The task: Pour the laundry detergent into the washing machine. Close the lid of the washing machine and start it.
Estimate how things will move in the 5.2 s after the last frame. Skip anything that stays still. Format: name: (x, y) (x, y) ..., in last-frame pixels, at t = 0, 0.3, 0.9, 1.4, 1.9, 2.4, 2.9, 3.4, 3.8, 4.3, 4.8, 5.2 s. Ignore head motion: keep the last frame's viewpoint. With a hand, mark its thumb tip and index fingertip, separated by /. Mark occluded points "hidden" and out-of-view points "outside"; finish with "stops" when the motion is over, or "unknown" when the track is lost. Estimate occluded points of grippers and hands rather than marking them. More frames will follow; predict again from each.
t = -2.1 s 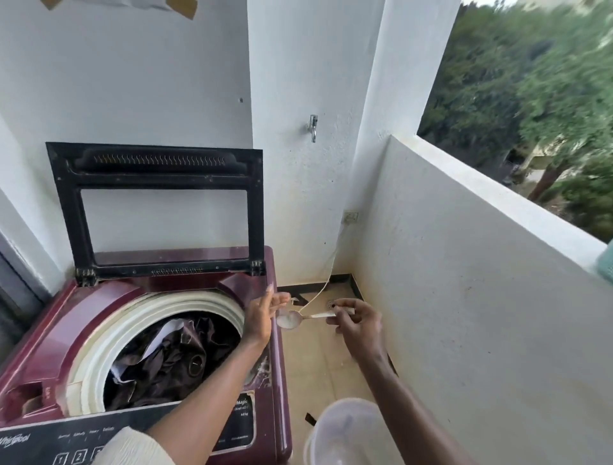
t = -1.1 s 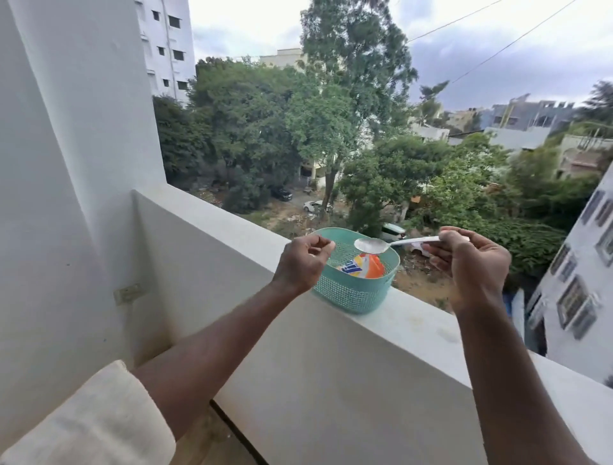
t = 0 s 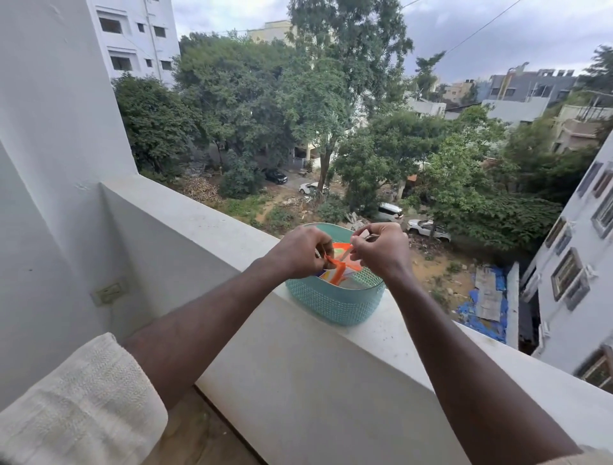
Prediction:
orange detergent packet: (337, 265) (343, 266) (323, 277) hidden hidden hidden hidden hidden hidden hidden hidden hidden
left hand: (330, 263)/(331, 260) (334, 268)/(341, 254) (256, 294)/(263, 273) outside unknown
right hand: (355, 237)/(352, 240) (358, 240)/(368, 241) (309, 247)/(319, 241) outside unknown

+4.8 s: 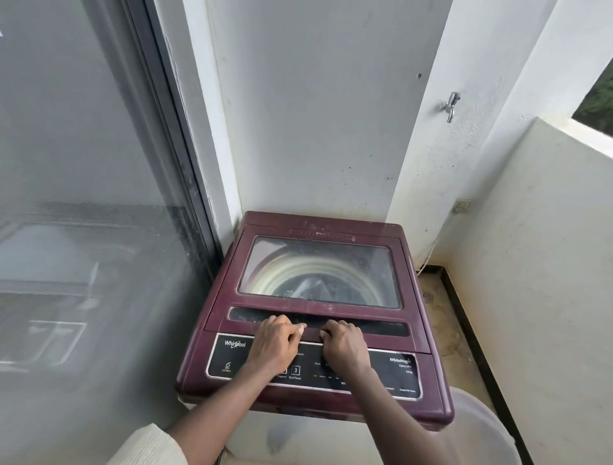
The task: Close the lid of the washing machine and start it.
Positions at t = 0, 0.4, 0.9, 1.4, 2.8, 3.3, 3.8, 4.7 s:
left hand: (301, 325)/(304, 322) (302, 321)/(306, 324) (283, 345)/(280, 326) (291, 310)/(279, 288) (287, 309)/(285, 295) (286, 305)/(283, 297) stops
right hand: (326, 329)/(326, 332) (332, 332)/(325, 328) (360, 335)/(364, 318) (350, 317)/(367, 299) (354, 317)/(368, 300) (351, 317)/(357, 303) stops

